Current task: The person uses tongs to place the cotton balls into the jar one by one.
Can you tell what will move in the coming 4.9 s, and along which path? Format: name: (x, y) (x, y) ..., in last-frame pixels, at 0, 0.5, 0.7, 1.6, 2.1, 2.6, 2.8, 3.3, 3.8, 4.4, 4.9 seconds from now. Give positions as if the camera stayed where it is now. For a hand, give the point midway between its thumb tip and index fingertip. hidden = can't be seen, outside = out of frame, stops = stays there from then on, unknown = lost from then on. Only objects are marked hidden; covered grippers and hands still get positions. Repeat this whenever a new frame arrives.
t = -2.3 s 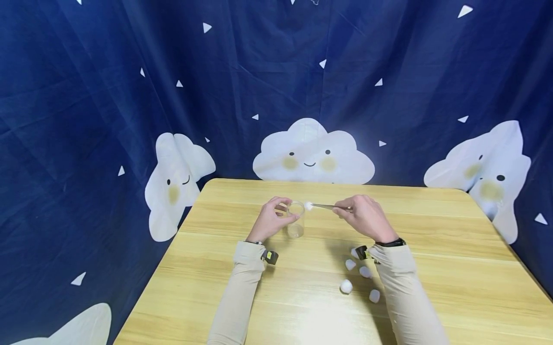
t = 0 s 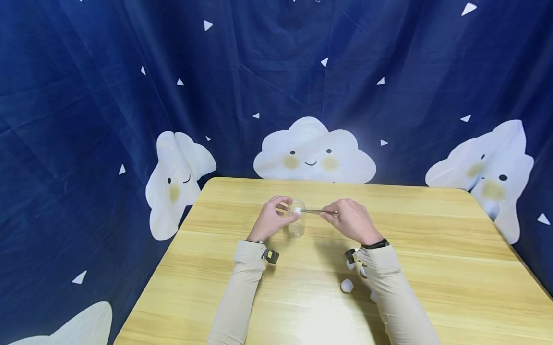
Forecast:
metal tweezers: (319, 212) (319, 212) (319, 212) (320, 210) (326, 209) (337, 210) (344, 211) (359, 214) (365, 218) (371, 232) (372, 243)
white cotton ball: (297, 211) (297, 211) (297, 211) (295, 224) stops
right hand: (320, 216) (319, 216) (319, 216) (321, 216) (329, 218) (337, 212) (343, 214) (358, 223) (363, 225) (371, 239) (375, 251)

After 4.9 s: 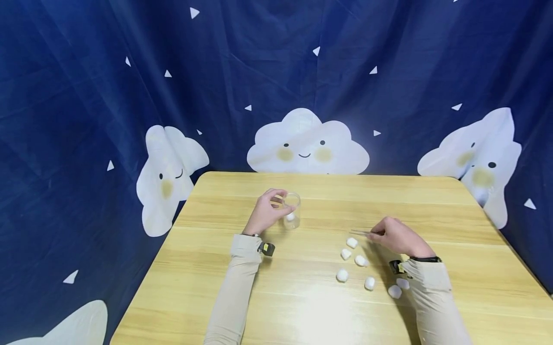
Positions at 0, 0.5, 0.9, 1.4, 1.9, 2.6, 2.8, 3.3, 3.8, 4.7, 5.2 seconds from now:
white cotton ball: (352, 242) (352, 242) (352, 242) (351, 243) (351, 242) (353, 238) (353, 236) (353, 235) (353, 233) (353, 229) (352, 228)

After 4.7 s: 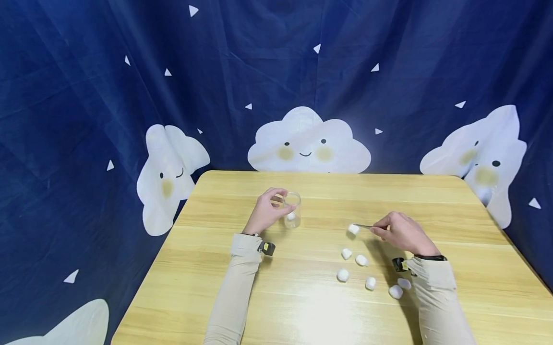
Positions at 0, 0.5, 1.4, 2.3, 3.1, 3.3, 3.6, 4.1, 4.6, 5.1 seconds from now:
metal tweezers: (369, 227) (369, 225) (366, 221) (364, 214) (362, 210) (360, 208) (358, 206) (353, 203) (347, 198) (341, 193)
white cotton ball: (353, 229) (353, 228) (350, 223) (347, 217) (344, 212) (343, 210) (341, 208) (336, 204) (330, 200) (324, 195)
right hand: (371, 232) (371, 230) (367, 226) (364, 219) (361, 215) (360, 213) (358, 211) (353, 207) (348, 203) (341, 197)

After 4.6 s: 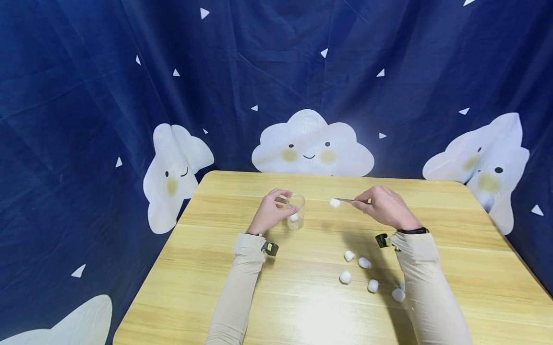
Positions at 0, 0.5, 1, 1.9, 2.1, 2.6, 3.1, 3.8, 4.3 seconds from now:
metal tweezers: (352, 200) (345, 195) (337, 193) (325, 191) (323, 192) (318, 193) (314, 195) (312, 197) (311, 199)
white cotton ball: (334, 202) (328, 197) (320, 194) (308, 193) (305, 194) (301, 196) (298, 198) (296, 200) (295, 202)
right hand: (352, 205) (346, 199) (337, 196) (324, 195) (322, 196) (316, 198) (313, 200) (311, 203) (310, 205)

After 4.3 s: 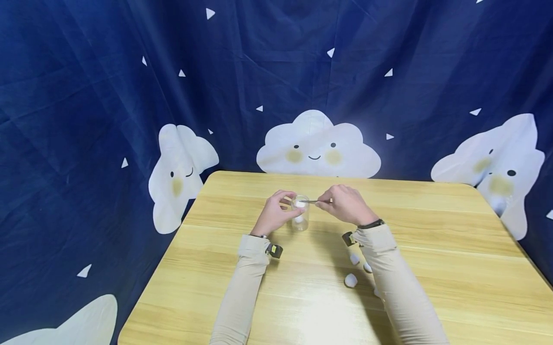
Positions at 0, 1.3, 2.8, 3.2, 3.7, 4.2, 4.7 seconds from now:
metal tweezers: (316, 201) (315, 203) (316, 204) (317, 202) (322, 203) (331, 204) (342, 208)
white cotton ball: (300, 204) (300, 206) (302, 225) stops
right hand: (315, 207) (315, 209) (317, 212) (317, 209) (320, 207) (329, 210) (341, 216)

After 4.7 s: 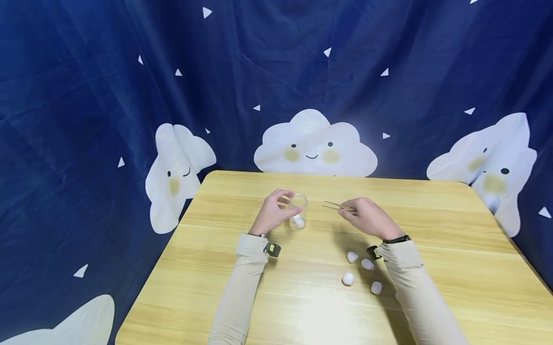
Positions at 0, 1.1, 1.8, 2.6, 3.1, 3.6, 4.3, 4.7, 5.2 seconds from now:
metal tweezers: (340, 207) (356, 221) (365, 231) (372, 250) (373, 258) (372, 260) (374, 258) (375, 255) (376, 251)
right hand: (339, 214) (358, 230) (368, 241) (371, 256) (378, 267) (372, 268) (374, 264) (375, 261) (376, 258)

